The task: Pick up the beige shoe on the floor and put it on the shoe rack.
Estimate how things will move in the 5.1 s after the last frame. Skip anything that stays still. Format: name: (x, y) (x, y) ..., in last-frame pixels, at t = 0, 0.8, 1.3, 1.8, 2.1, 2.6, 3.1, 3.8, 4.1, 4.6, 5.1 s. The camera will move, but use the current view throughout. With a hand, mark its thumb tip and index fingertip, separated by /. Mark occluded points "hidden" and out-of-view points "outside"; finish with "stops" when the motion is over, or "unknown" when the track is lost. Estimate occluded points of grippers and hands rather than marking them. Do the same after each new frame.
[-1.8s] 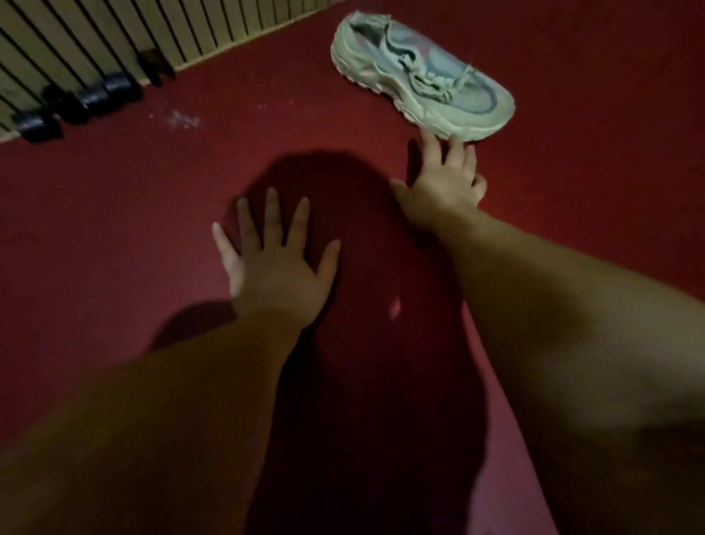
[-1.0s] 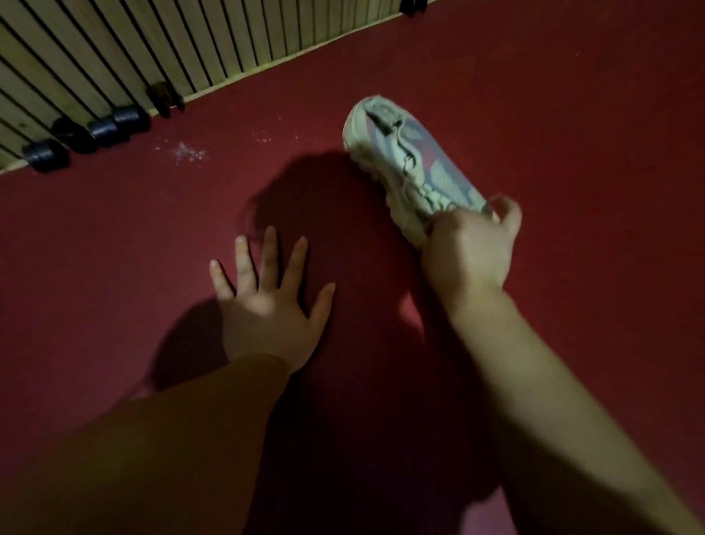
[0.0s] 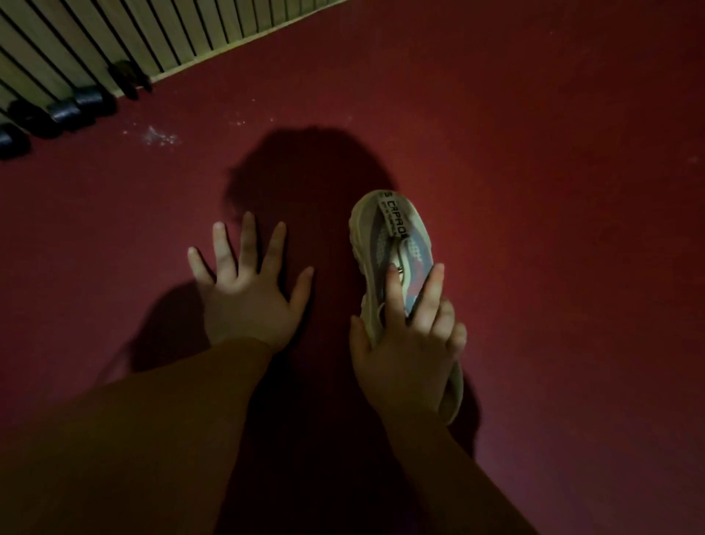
beige sneaker with pink and grey panels: (404, 296) (398, 304) outside hidden hidden outside outside hidden hidden hidden hidden
left hand: (306, 269)/(275, 226) (251, 405)/(224, 326) outside outside outside outside outside unknown
right hand: (361, 318)/(399, 274) (351, 320)/(398, 266) outside/(262, 453) outside unknown

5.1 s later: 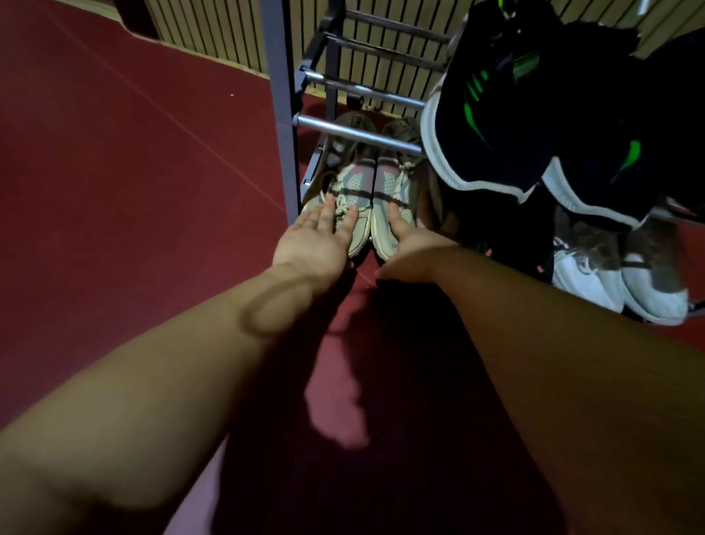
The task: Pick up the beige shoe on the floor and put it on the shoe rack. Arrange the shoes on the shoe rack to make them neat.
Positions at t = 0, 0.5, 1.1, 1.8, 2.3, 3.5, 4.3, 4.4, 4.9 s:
left hand: (345, 246)/(351, 195) (358, 257)/(360, 205) (343, 272)/(316, 195) unknown
right hand: (376, 271)/(388, 198) (385, 258)/(395, 208) (393, 295)/(402, 223) outside outside outside outside outside outside

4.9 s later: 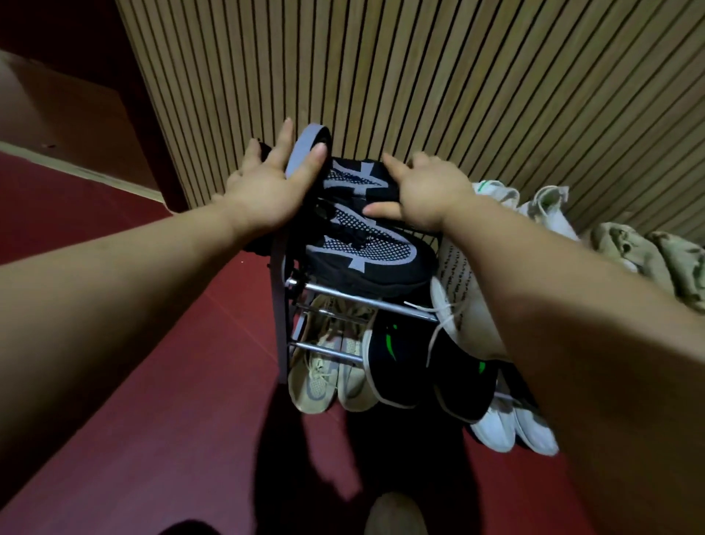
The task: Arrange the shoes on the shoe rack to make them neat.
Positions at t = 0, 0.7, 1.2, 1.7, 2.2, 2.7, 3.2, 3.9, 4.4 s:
black sneaker with grey mesh pattern: (347, 182) (412, 199) (540, 254) (526, 239) (529, 232) (532, 220) stops
black sneaker with grey mesh pattern: (350, 248) (350, 248) (350, 248) (350, 248) (350, 248) (343, 252) (399, 208) (572, 269) (650, 281)
left hand: (321, 144)/(288, 116) (331, 114)/(299, 72) (345, 128)/(321, 104) (340, 132)/(321, 111) (339, 132)/(321, 112) (335, 132)/(319, 114) (338, 130)/(320, 115) (341, 135)/(321, 113) (475, 242)/(453, 157)
right hand: (365, 204)/(387, 146) (420, 238)/(445, 167) (531, 284)/(563, 194) (557, 270)/(476, 230) (471, 278)/(510, 227) (348, 297)/(380, 203) (443, 257)/(443, 126) (584, 331)/(558, 242) (670, 279)/(609, 225)

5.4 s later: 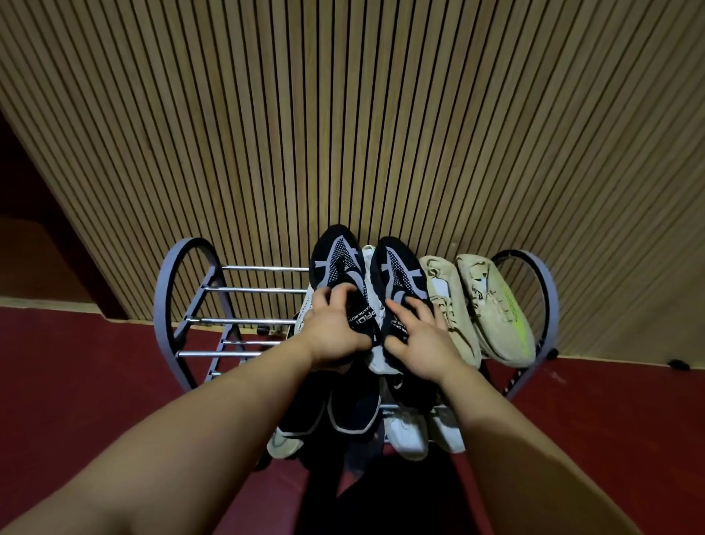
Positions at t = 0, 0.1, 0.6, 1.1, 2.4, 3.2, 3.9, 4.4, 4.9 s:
black sneaker with grey mesh pattern: (342, 285) (340, 284) (292, 285) (211, 303) (207, 303) stops
black sneaker with grey mesh pattern: (403, 296) (401, 295) (396, 295) (380, 295) (210, 299) (229, 310) stops
white knit sneaker with green heel tab: (376, 309) (376, 309) (376, 309) (376, 309) (376, 309) (376, 309) (366, 302) (366, 301) (365, 279)
left hand: (368, 340)/(355, 285) (370, 336)/(356, 274) (320, 333)/(312, 277) (237, 342)/(217, 295) (237, 369)/(218, 299) (290, 328)/(281, 301) stops
right hand: (386, 335)/(387, 295) (385, 335)/(387, 295) (386, 337)/(389, 296) (381, 332)/(394, 285) (251, 362)/(250, 308) (362, 364)/(383, 324) (358, 328)/(385, 311) (385, 294)/(407, 285) (369, 298)/(393, 279)

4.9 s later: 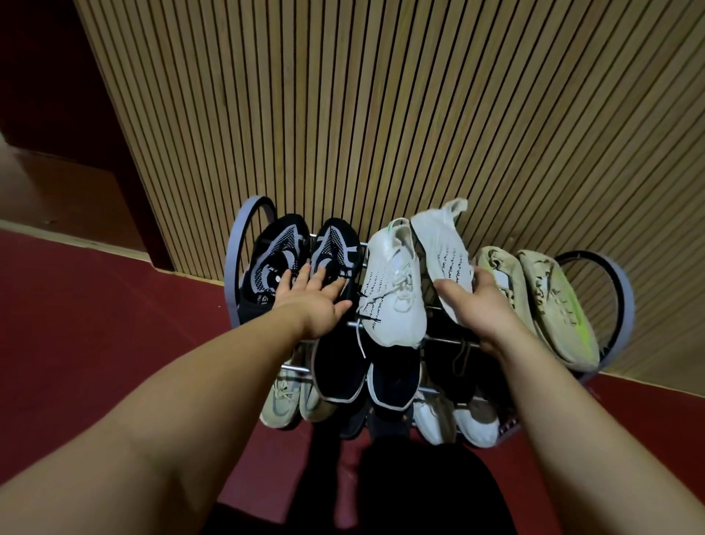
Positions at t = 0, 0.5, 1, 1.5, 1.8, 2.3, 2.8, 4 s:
white knit sneaker with green heel tab: (444, 256) (419, 267) (385, 292) (404, 271) (322, 247) (332, 243) stops
white knit sneaker with green heel tab: (392, 285) (392, 285) (392, 285) (392, 285) (399, 282) (405, 274) (399, 271) (430, 283)
left hand: (348, 297)/(340, 271) (344, 301)/(329, 263) (350, 327)/(333, 240) (380, 302)/(370, 240) (337, 283)/(307, 235) (335, 282)/(311, 236) (334, 285)/(308, 231) (334, 282)/(305, 225)
right hand: (438, 277)/(460, 263) (400, 293)/(444, 262) (421, 308)/(388, 270) (426, 284)/(446, 242) (359, 310)/(399, 265) (381, 338)/(385, 290) (380, 294)/(413, 251) (428, 318)/(402, 250)

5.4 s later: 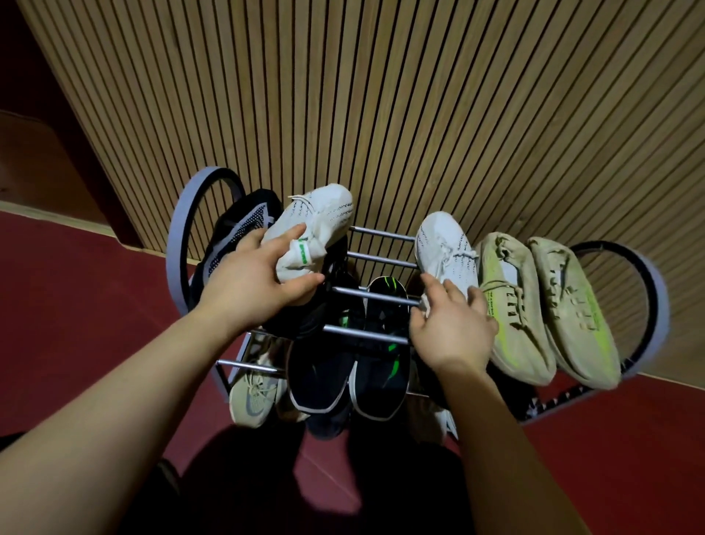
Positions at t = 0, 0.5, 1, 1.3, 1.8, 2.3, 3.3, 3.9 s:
white knit sneaker with green heel tab: (308, 232) (389, 271) (381, 267) (373, 260) (382, 268) stops
tan sneaker with neon yellow stripe: (514, 309) (514, 309) (514, 309) (514, 309) (514, 309) (514, 309) (442, 280) (419, 258)
left hand: (319, 273)/(305, 220) (415, 303)/(394, 250) (406, 347)/(409, 268) (400, 328)/(405, 273) (428, 326)/(427, 265) (431, 328)/(433, 275) (402, 239)/(359, 175) (366, 323)/(352, 248)
right hand: (416, 302)/(427, 265) (424, 334)/(456, 279) (435, 337)/(439, 295) (429, 329)/(419, 291) (435, 329)/(463, 279) (480, 344)/(524, 307) (449, 310)/(475, 249) (447, 283)/(419, 220)

